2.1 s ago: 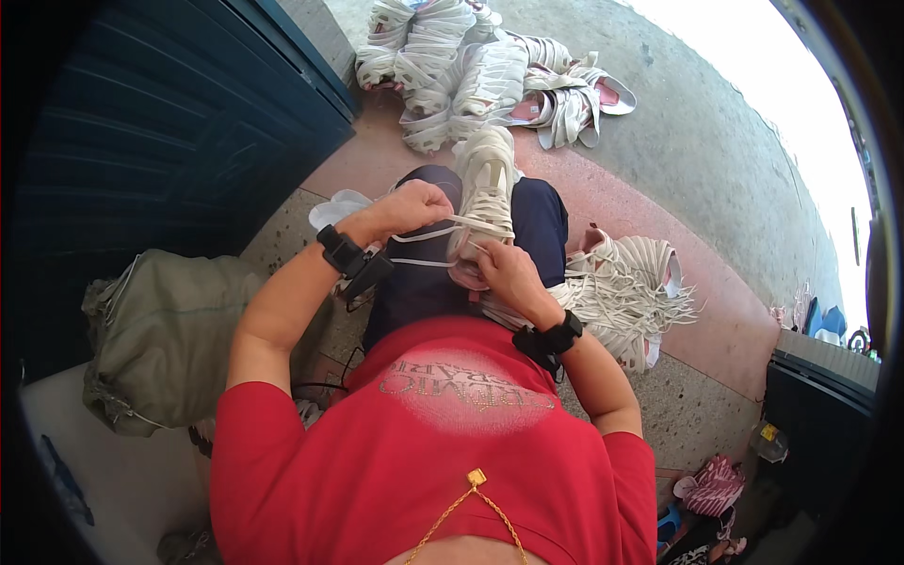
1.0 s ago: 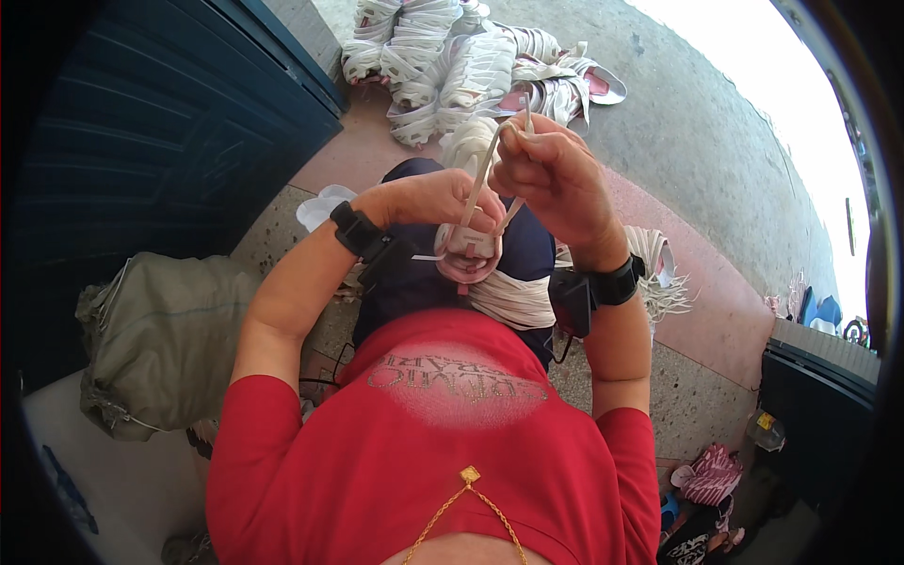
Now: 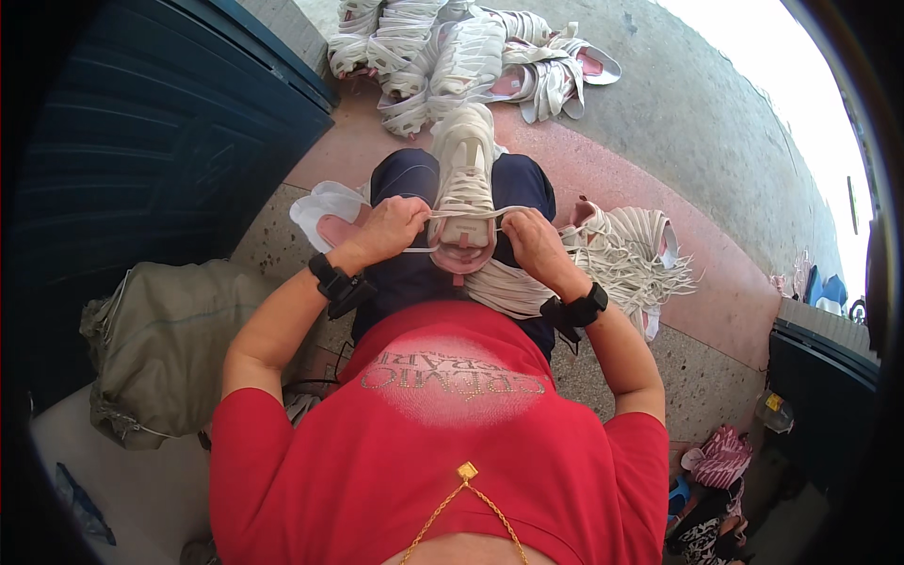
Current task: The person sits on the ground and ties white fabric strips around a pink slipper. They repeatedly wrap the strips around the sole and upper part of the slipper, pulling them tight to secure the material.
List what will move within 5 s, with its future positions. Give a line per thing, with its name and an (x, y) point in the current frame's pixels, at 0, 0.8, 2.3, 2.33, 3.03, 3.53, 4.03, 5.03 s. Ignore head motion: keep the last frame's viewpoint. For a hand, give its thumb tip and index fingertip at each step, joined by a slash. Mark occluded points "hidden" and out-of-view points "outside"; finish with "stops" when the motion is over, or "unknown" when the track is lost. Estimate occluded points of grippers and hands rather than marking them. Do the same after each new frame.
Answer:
white and pink shoe upper stack: hidden hidden hidden hidden (337, 226) (388, 179) (422, 185) (457, 183)
white shoelace: (465, 213) (462, 210) (468, 176) (468, 176) (467, 200) (467, 200) hidden hidden
left hand: (426, 214)/(428, 214) (423, 216)/(419, 215) (475, 145)/(472, 139) (462, 141)/(459, 136) (307, 212)/(302, 208) (341, 191)/(336, 151) (345, 229)/(347, 219) (423, 240)/(430, 220)
right hand: (509, 229)/(507, 228) (498, 229)/(494, 223) (481, 146)/(484, 143) (491, 142)/(496, 137) (548, 199)/(549, 191) (356, 243)/(355, 223) (424, 236)/(416, 223) (484, 201)/(451, 203)

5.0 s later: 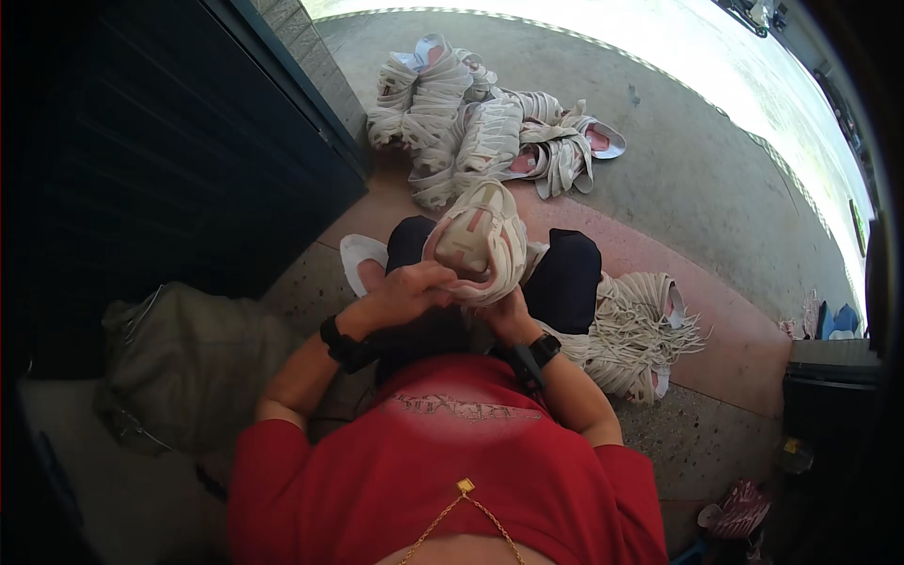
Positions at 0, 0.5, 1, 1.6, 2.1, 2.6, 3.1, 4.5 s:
white and pink shoe upper stack: (477, 243) (465, 215) (464, 210) (311, 151) (380, 171) (476, 233) (486, 228) (483, 236)
left hand: (448, 286)/(455, 270) (436, 254)/(439, 222) (439, 248)/(440, 221) (311, 233)/(293, 211) (384, 229)/(370, 210) (467, 295)/(460, 265) (463, 289)/(461, 266) (467, 273)/(462, 262)
right hand: (500, 262)/(472, 264) (492, 255)/(485, 253) (501, 244)/(499, 251) (366, 127)/(354, 114) (447, 159)/(435, 151) (515, 261)/(503, 261) (495, 266)/(510, 242) (498, 273)/(505, 255)

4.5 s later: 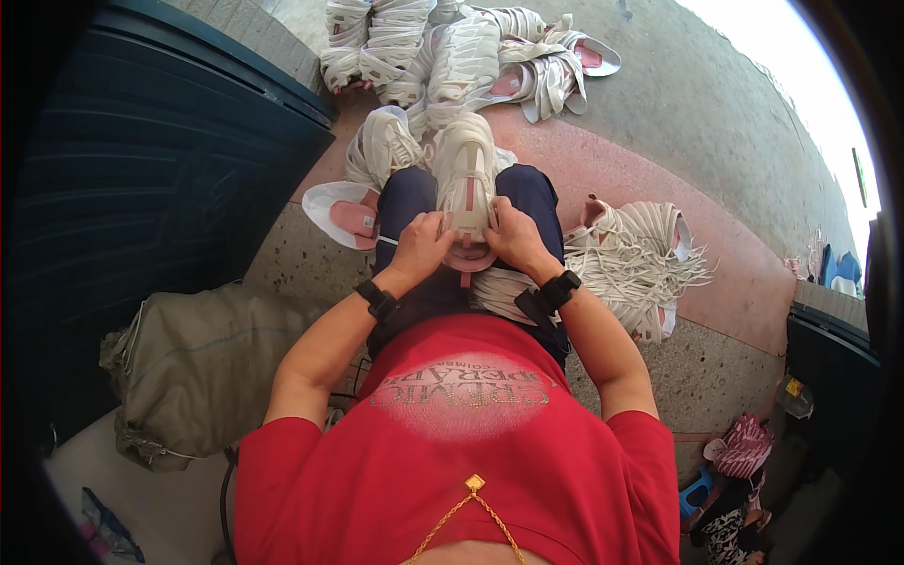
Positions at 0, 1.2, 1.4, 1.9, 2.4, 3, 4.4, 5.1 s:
white shoelace: hidden (521, 278) (523, 278) (497, 250) (470, 204) (472, 173) (463, 175) (432, 183)
left hand: (452, 231)/(445, 216) (500, 292)/(499, 280) (508, 287)/(507, 278) (410, 235)/(423, 240) (478, 203)/(474, 209) (460, 179)/(459, 166) (355, 153)/(356, 153) (97, 260)/(98, 255)
right hand: (489, 226)/(495, 204) (532, 295)/(535, 289) (541, 282)/(543, 276) (591, 254)/(588, 249) (473, 208)/(465, 210) (487, 176)/(491, 183) (536, 186)/(542, 171) (839, 288)/(840, 272)

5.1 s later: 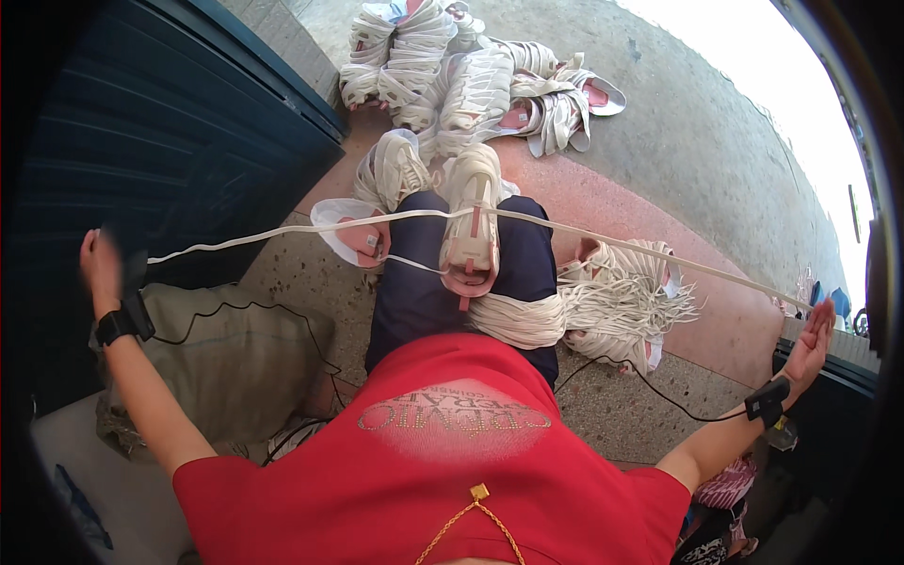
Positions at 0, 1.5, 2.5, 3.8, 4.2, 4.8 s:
left hand: (96, 236)/(97, 231) (479, 208)/(477, 207) (485, 215)/(480, 212) (454, 203)/(453, 204) (464, 201)/(455, 201) (452, 216)/(458, 211)
right hand: (819, 322)/(820, 307) (489, 223)/(496, 216) (497, 222)/(494, 216) (479, 198)/(491, 201) (488, 198)/(485, 214) (466, 220)/(473, 221)

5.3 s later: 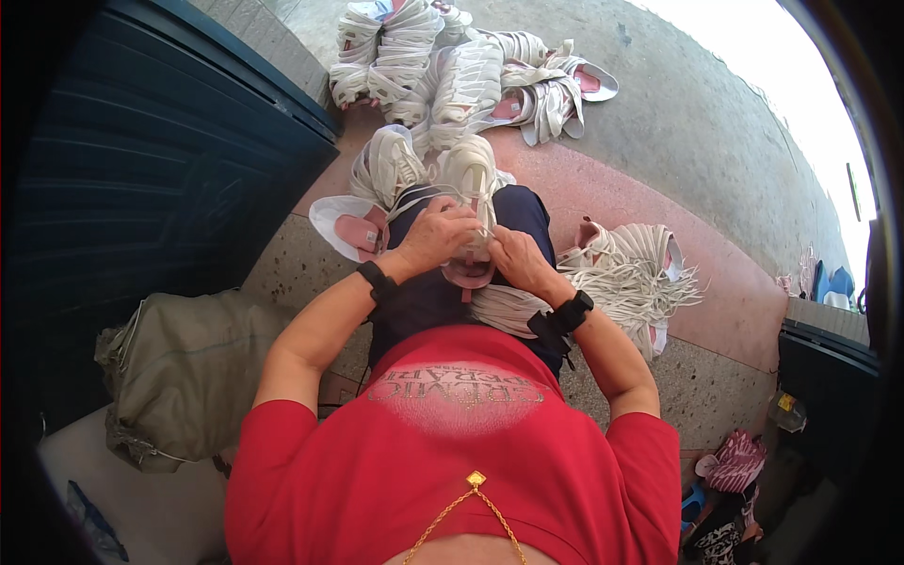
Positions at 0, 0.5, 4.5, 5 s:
white shoelace: (472, 202) (476, 199) (584, 150) (571, 168)
left hand: (469, 234)/(474, 224) (473, 201)/(473, 201) (496, 198)/(507, 178) (493, 183)/(503, 166)
right hand: (489, 242)/(492, 245) (488, 192)/(473, 192) unknown

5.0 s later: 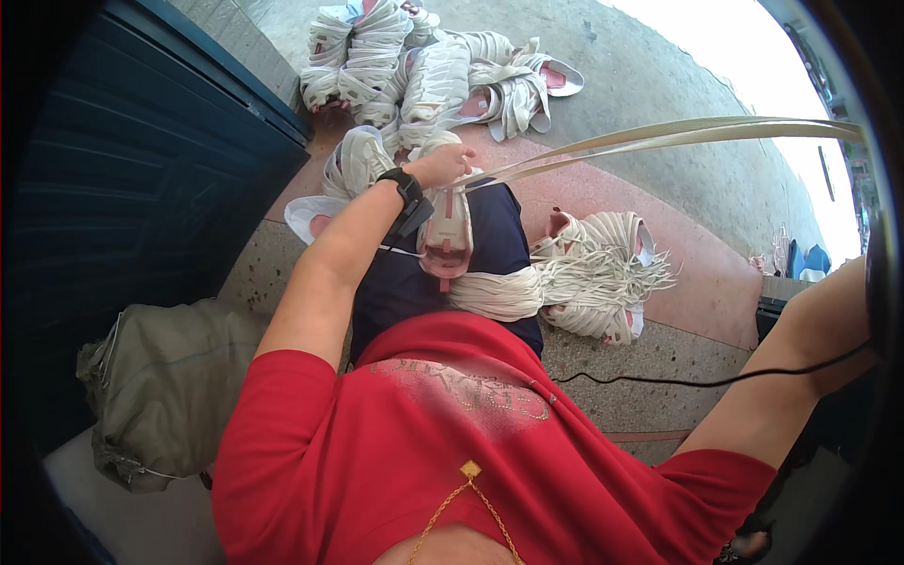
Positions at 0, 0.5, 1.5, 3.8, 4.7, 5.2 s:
white shoelace: (544, 160) (465, 192) (445, 194) (504, 197) (463, 201) (471, 213)
left hand: (468, 176)/(477, 160) (172, 103)/(167, 121) (423, 200)/(421, 198) (429, 175)/(433, 168) (454, 192)/(446, 191) (424, 177)/(424, 174)

